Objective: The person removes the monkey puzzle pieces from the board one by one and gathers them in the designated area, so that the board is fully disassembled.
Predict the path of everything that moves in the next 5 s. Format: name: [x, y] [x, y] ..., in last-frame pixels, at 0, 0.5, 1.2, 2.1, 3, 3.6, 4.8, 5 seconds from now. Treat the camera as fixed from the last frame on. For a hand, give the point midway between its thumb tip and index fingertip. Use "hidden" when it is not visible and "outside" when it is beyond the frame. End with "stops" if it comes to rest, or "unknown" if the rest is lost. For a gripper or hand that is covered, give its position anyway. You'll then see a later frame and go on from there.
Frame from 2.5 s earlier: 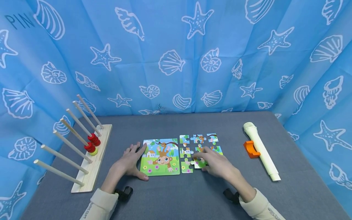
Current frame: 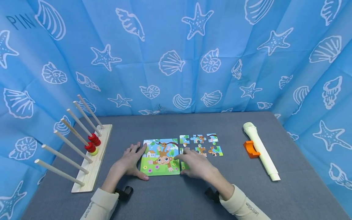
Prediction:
green corner jigsaw piece with flowers: [173, 168] [172, 167] [172, 168] [172, 167] [172, 167] [173, 165] [215, 162] [220, 163]
right hand: [181, 167] [172, 170] [171, 171] [171, 169] [171, 169] [172, 166] [214, 165] [219, 166]

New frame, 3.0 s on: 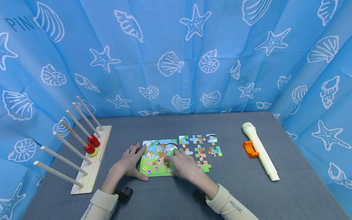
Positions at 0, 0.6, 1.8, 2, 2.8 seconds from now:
green corner jigsaw piece with flowers: [172, 168] [172, 165] [214, 162] [219, 164] [221, 164]
right hand: [170, 170] [172, 167] [213, 165] [218, 166] [219, 167]

